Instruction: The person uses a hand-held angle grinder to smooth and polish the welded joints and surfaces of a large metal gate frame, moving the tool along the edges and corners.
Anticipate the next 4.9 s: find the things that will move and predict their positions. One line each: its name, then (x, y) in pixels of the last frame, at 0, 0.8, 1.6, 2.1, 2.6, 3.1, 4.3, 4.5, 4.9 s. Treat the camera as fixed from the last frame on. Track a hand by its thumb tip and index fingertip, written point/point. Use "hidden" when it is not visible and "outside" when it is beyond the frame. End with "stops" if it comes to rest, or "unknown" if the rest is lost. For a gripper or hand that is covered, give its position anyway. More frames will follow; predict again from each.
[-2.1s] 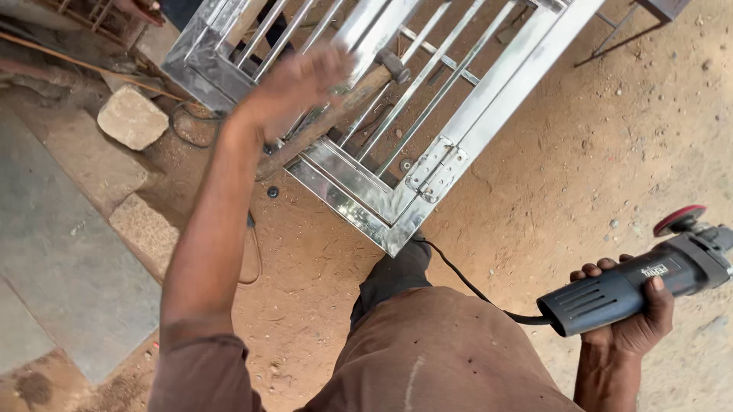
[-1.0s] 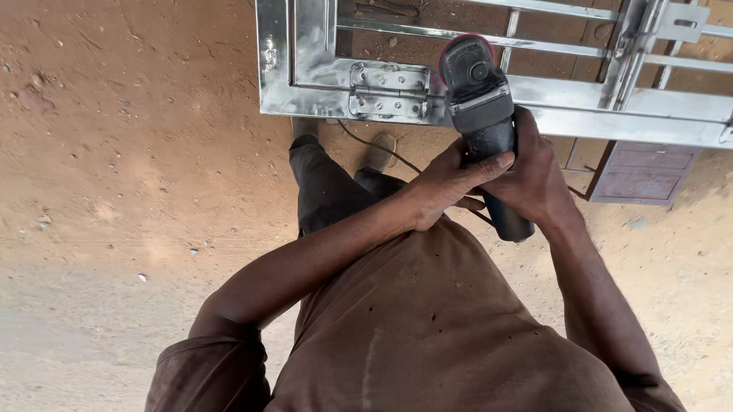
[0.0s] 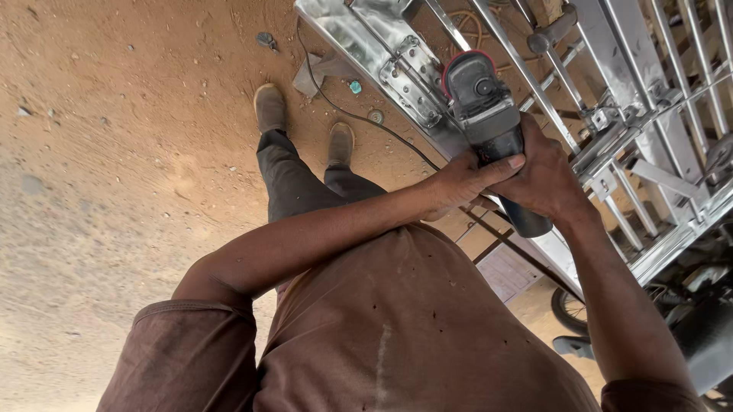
corded angle grinder with red disc: (495, 140) (509, 114) (517, 113) (500, 89) (487, 71) (486, 69) (493, 87) (489, 77) (494, 71)
left hand: (516, 162)/(509, 158) (522, 136)/(523, 115) (538, 130)/(533, 115) (524, 113)/(515, 90) (510, 99)/(507, 70) (511, 91)/(505, 65) (514, 113)/(505, 90) (509, 105)/(494, 81) (515, 97)/(497, 69)
right hand: (482, 181)/(505, 124) (498, 157)/(507, 94) (504, 161)/(508, 95) (494, 140)/(496, 74) (484, 121)/(488, 50) (483, 124)/(480, 50) (484, 131)/(492, 75) (478, 124)/(486, 64) (482, 120)/(488, 52)

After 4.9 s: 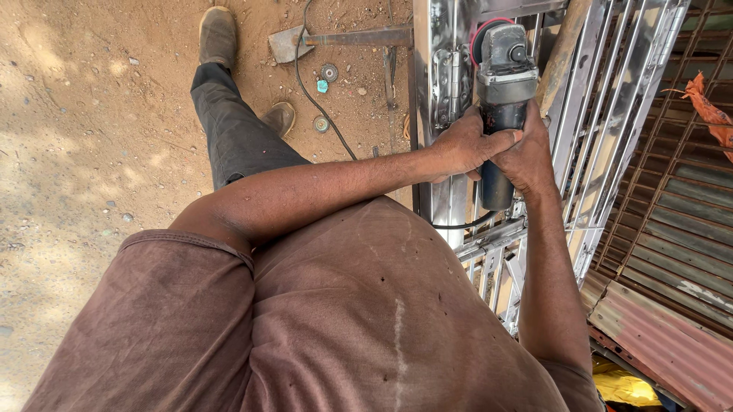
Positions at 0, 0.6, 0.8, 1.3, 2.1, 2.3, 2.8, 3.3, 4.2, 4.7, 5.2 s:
corded angle grinder with red disc: (504, 113) (506, 119) (501, 116) (494, 127) (484, 127) (484, 130) (486, 118) (451, 144) (475, 130) (465, 133) (462, 126)
left hand: (516, 137)/(496, 118) (521, 140)/(485, 133) (518, 139)/(483, 132) (511, 148)/(484, 139) (490, 191)/(465, 145) (483, 194)/(458, 158) (479, 176)/(451, 141) (434, 207)/(432, 181) (466, 185)/(448, 151) (445, 195)/(435, 149) (439, 195)/(435, 149)
right hand: (474, 145)/(507, 97) (482, 150)/(503, 102) (475, 148)/(499, 105) (468, 155)/(495, 117) (493, 133)/(475, 131) (495, 136)/(476, 135) (498, 114)/(476, 123) (450, 138)/(443, 135) (493, 118)/(466, 129) (478, 128)/(452, 134) (470, 123)/(454, 125)

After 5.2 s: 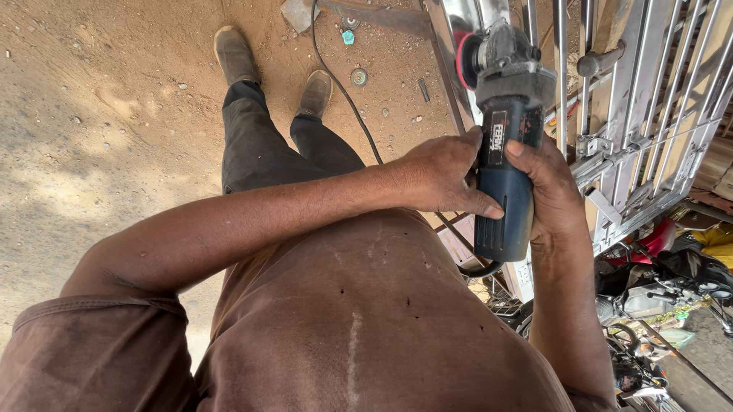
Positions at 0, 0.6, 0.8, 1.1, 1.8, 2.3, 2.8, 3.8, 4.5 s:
corded angle grinder with red disc: (508, 140) (509, 195) (512, 192) (517, 193) (537, 182) (527, 188) (552, 178) (538, 186) (528, 187)
left hand: (494, 220)/(484, 157) (508, 261)/(492, 212) (511, 258)/(485, 204) (516, 262)/(488, 201) (534, 263)/(506, 195) (528, 271)/(511, 213) (547, 269)/(521, 198) (532, 276)/(506, 211) (519, 272)/(496, 215)
right hand: (514, 149)/(500, 133) (502, 209)/(505, 184) (507, 207)/(507, 182) (513, 211)/(510, 184) (547, 193)/(521, 184) (537, 194)/(518, 180) (574, 175)/(540, 175) (550, 192)/(524, 184) (528, 200)/(519, 171)

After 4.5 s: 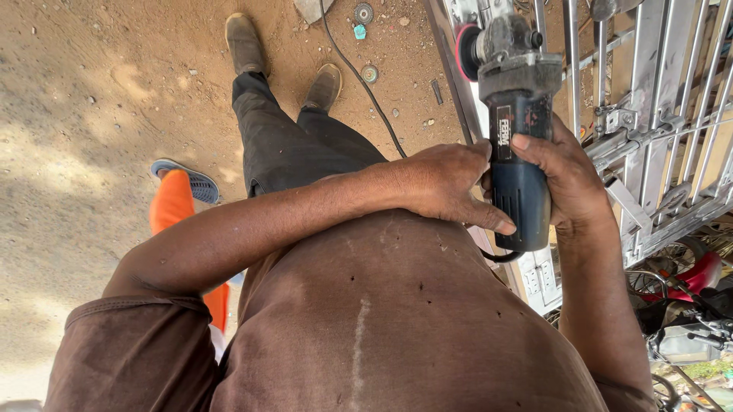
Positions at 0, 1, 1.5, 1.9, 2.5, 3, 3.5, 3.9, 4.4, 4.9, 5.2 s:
corded angle grinder with red disc: (520, 130) (526, 101) (537, 102) (536, 101) (536, 105) (535, 98) (539, 40) (536, 77) (546, 3) outside outside
left hand: (504, 234)/(484, 175) (529, 167)/(514, 142) (534, 172)/(513, 142) (535, 175)/(517, 142) (532, 179)/(514, 143) (535, 176)/(515, 137) (545, 115)/(521, 82) (555, 138)/(539, 124) (560, 73)/(533, 54) (566, 70)/(551, 36) (577, 69)/(549, 35)
right hand: (517, 141)/(512, 118) (498, 135)/(556, 73) (504, 138)/(543, 88) (504, 135)/(546, 86) (504, 138)/(544, 94) (508, 137)/(540, 85) (510, 78)/(538, 22) (502, 110)/(539, 56) (513, 49)/outside (538, 43)/outside (546, 42)/outside

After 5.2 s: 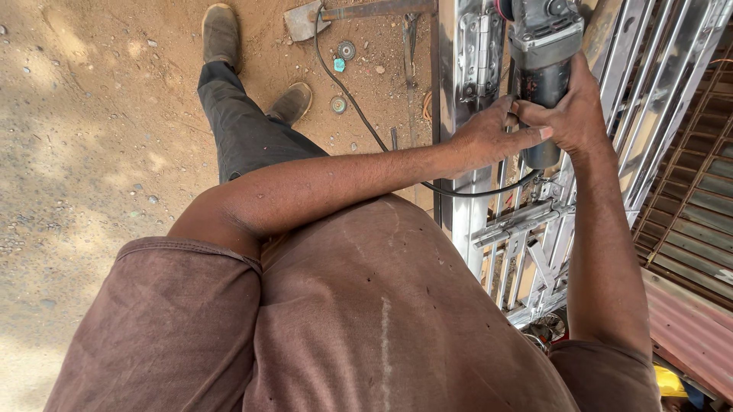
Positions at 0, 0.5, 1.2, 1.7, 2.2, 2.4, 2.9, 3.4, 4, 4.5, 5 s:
corded angle grinder with red disc: (544, 71) (544, 101) (500, 176) (506, 173) (510, 175) (511, 172) (499, 177) (505, 171) (510, 139) (491, 132) (474, 94)
left hand: (543, 138)/(519, 109) (539, 145)/(512, 128) (520, 193)/(477, 211) (528, 186)/(489, 209) (533, 183)/(496, 206) (531, 184)/(495, 205) (521, 188)/(484, 209) (523, 186)/(485, 202) (529, 155)/(488, 171) (511, 143)/(462, 151) (485, 83)/(433, 112)
right hand: (520, 112)/(549, 52) (515, 143)/(547, 80) (476, 195)/(501, 163) (489, 193)/(512, 161) (493, 189)/(517, 160) (488, 187)/(510, 161) (477, 191)/(505, 164) (481, 185)/(508, 158) (483, 164)/(513, 128) (465, 145)/(495, 130) (453, 72)/(474, 96)

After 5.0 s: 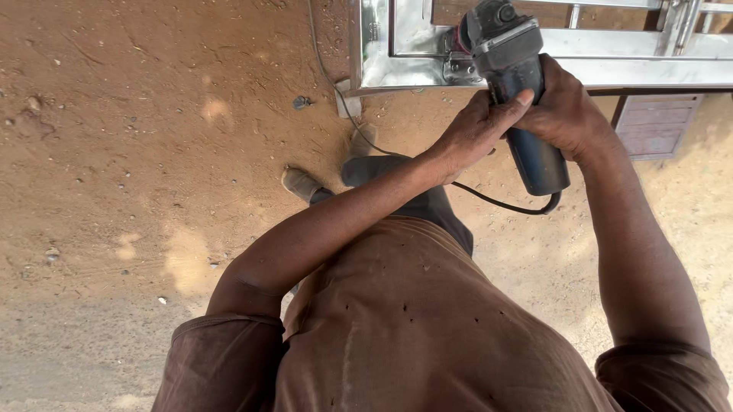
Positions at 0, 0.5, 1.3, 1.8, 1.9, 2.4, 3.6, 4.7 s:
corded angle grinder with red disc: (518, 92) (446, 73) (393, 47) (391, 35) (406, 27) (392, 39) (390, 28) (449, 172)
left hand: (521, 104)/(510, 114) (453, 78)/(445, 99) (402, 79)/(402, 42) (394, 72)/(403, 20) (406, 68)/(416, 19) (398, 79)/(394, 27) (391, 64)/(391, 19) (457, 183)/(433, 166)
right hand: (495, 117)/(518, 84) (426, 128)/(488, 71) (347, 43)/(411, 64) (348, 16)/(390, 46) (359, 12)/(399, 43) (346, 37)/(399, 57) (337, 25)/(388, 54) (424, 186)/(458, 164)

